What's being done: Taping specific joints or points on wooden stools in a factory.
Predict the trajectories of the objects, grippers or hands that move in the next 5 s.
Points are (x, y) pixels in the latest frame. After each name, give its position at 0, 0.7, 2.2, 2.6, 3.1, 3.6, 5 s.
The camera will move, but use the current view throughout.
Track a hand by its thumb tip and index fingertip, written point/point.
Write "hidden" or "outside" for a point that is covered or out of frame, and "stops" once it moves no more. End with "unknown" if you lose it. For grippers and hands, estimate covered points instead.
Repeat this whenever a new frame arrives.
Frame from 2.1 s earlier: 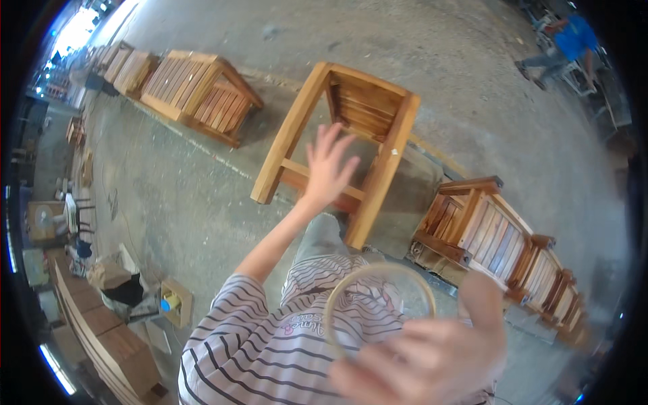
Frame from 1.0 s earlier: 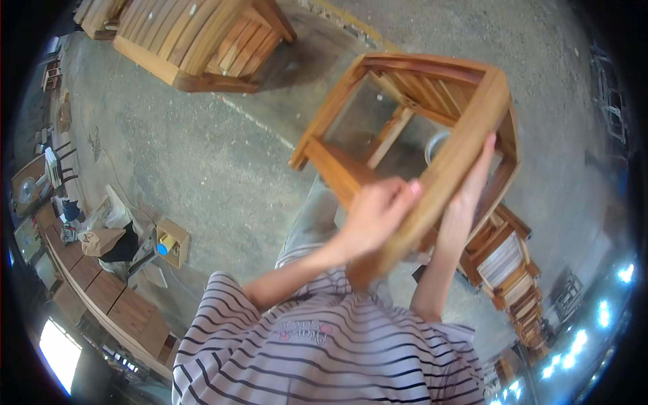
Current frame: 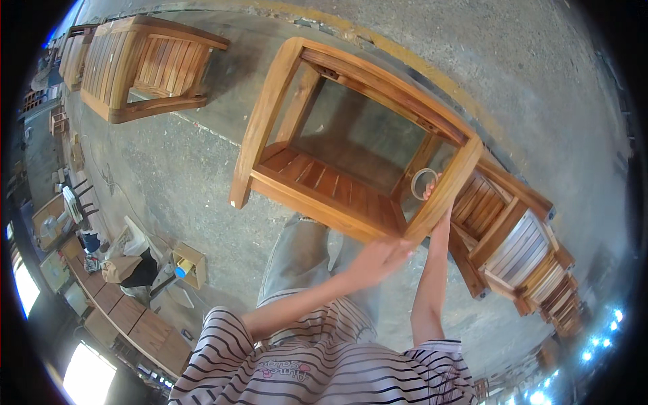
wooden slatted stool: (349, 147) (151, 56) stops
roll of masking tape: (425, 184) (423, 230) (233, 382) (186, 337) (128, 283) (100, 233) (75, 109)
left hand: (409, 253)/(409, 244) (418, 246)/(420, 229) (243, 388)/(239, 386) (193, 342)/(191, 338) (131, 291)/(129, 286) (101, 241)/(100, 239) (74, 115)/(73, 114)
right hand: (447, 182)/(438, 176) (424, 247)/(425, 236) (244, 382)/(229, 378) (192, 342)/(191, 338) (132, 292)/(133, 288) (104, 236)/(106, 232) (73, 117)/(74, 117)

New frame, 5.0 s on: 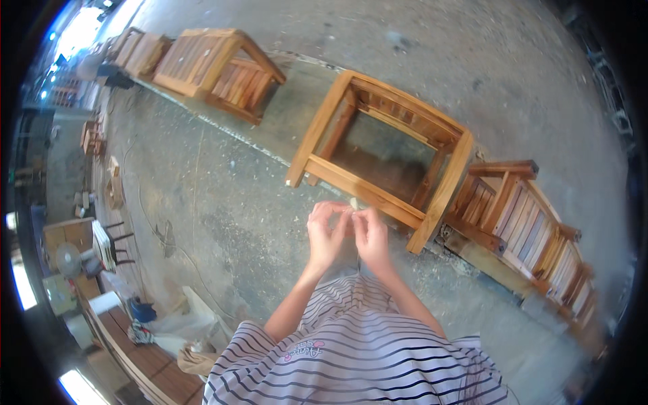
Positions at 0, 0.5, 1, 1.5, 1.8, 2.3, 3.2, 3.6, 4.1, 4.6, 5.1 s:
roll of masking tape: (354, 205) (395, 195) (399, 192) (409, 202) (418, 209) (425, 219) (451, 237) (444, 252) (436, 238) (403, 199) (372, 171)
left hand: (347, 212)/(345, 209) (402, 114)/(401, 113) (450, 124)/(450, 123) (446, 120)/(445, 118) (450, 120)/(446, 118) (445, 191)/(451, 184) (456, 216)/(455, 216) (460, 156)/(455, 153) (462, 149)/(456, 143) (405, 201)/(408, 192) (369, 178)/(369, 172)
right hand: (354, 217)/(356, 217) (396, 199)/(395, 200) (399, 198)/(398, 198) (408, 208)/(408, 207) (419, 217)/(419, 212) (422, 228)/(434, 218) (451, 242)/(451, 240) (447, 258)/(446, 256) (437, 246)/(440, 239) (404, 206)/(410, 197) (373, 186)/(373, 183)

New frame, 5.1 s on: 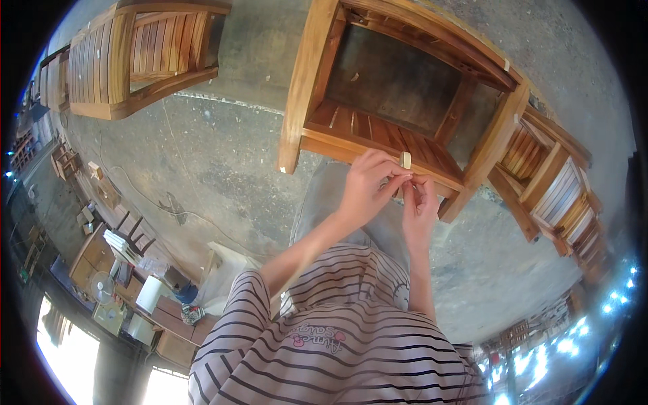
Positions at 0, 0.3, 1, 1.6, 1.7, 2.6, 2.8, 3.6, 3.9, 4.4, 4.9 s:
roll of masking tape: (405, 164) (395, 176) (416, 159) (405, 172) (405, 179) (434, 159) (466, 175) (502, 145) (503, 142) stops
left hand: (403, 181)/(404, 174) (305, 88)/(308, 86) (316, 43)/(300, 26) (316, 26)/(303, 23) (352, 54)/(343, 42) (412, 137)/(414, 134) (296, 28)/(292, 26) (498, 58)/(496, 18) (505, 61)/(501, 24) (506, 64)/(511, 40) (493, 64)/(512, 42)
right hand: (407, 183)/(406, 178) (394, 184)/(394, 183) (422, 165)/(419, 163) (408, 182)/(409, 168) (408, 188)/(409, 175) (430, 175)/(431, 174) (471, 187)/(469, 185) (505, 146)/(505, 145) (504, 142)/(504, 142) stops

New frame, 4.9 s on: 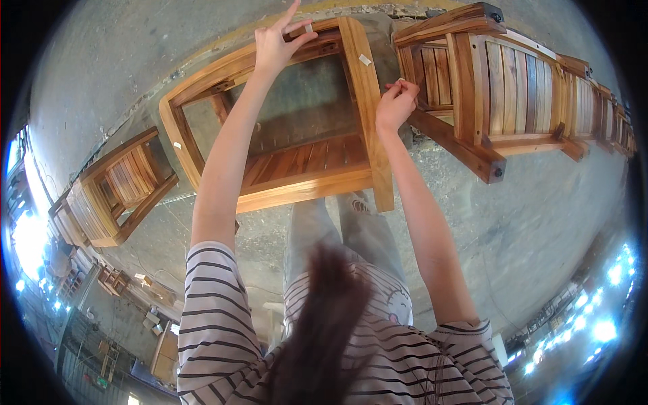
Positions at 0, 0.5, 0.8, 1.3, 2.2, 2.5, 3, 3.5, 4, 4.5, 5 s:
wooden slatted stool: (286, 119) (286, 119) (286, 119) (286, 133) (235, 114) (230, 101) (248, 106) (238, 107) (243, 105) (248, 109) (248, 112)
roll of masking tape: (399, 83) (388, 88) (385, 62) (384, 52) (380, 31) (376, 13) (374, 62) hidden hidden hidden hidden
left hand: (308, 33)/outside (310, 34)/(310, 3) (314, 30)/outside (235, 24)/(217, 8) (134, 130)/(118, 130) (123, 125)/(104, 132) (147, 163)/(133, 148) (286, 152)/(266, 127) (344, 153)/(315, 124) (339, 128)/(335, 125) (343, 130)/(339, 120)
right hand: (397, 82)/(400, 82) (391, 76)/(393, 82) (363, 58)/(383, 63) (375, 59)/(388, 65) (410, 11)/(412, 18) (414, 4)/(412, 1) (401, 79)/(413, 53) (375, 66)/(392, 45) (371, 64)/(388, 42) (377, 51)/(389, 37) (377, 55)/(391, 38)

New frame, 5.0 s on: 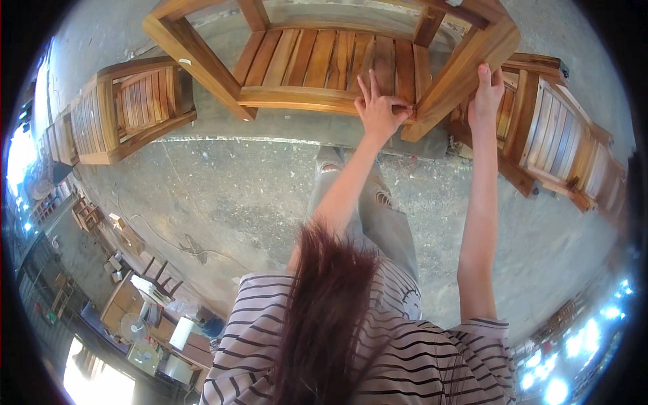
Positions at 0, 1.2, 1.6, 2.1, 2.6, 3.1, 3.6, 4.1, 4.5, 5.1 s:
wooden slatted stool: (332, 59) (322, 98) (316, 93) stops
roll of masking tape: hidden (438, 164) (443, 171) (457, 267) (432, 258) (454, 247) (478, 252) (458, 261) (448, 263) (387, 254)
left hand: (407, 114)/(406, 105) (257, 225)/(253, 189) outside (446, 293)/(458, 274) (427, 286)/(428, 281) (308, 97)/(301, 80) (428, 37)/(419, 28) (433, 32)/(404, 7) (449, 240)/(460, 204) (388, 283)/(389, 278)
right hand: (478, 61)/(484, 54) (419, 176)/(443, 154) (436, 173)/(447, 156) (452, 280)/(455, 268) (427, 268)/(435, 255) (448, 260)/(446, 258) (470, 265)/(470, 260) (461, 269)/(469, 257) (447, 273)/(456, 261) (393, 270)/(397, 255)

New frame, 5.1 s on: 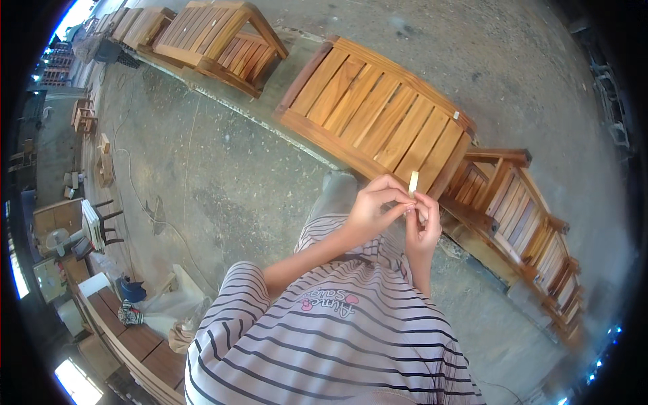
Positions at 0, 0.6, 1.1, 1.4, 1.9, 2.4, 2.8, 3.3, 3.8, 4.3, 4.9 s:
wooden slatted stool: (375, 119) (375, 119) (367, 124) (366, 131) (363, 130) (346, 153) (343, 155) (347, 158) (353, 159) (351, 154) (348, 145)
roll of masking tape: (413, 185) (381, 128) (433, 70) (413, 89) (418, 79) (385, 105) (377, 119) (377, 131) (377, 131) (376, 126) (383, 111)
left hand: (408, 207)/(411, 200) (279, 75)/(278, 75) (304, 102)/(288, 78) (303, 95)/(289, 75) (303, 108)/(289, 90) (268, 101)/(268, 99) (328, 86)/(329, 67) (326, 92)/(343, 79) (293, 100)/(295, 100) (312, 119)/(313, 115) (316, 112)/(316, 108)
right hand: (410, 205)/(416, 193) (381, 139)/(382, 137) (435, 72)/(436, 72) (415, 85)/(415, 86) (415, 81)/(416, 84) (385, 110)/(386, 112) (371, 124)/(374, 124) (364, 135)/(368, 132) (360, 133)/(363, 132) (363, 131)/(366, 129) (374, 116)/(376, 114)

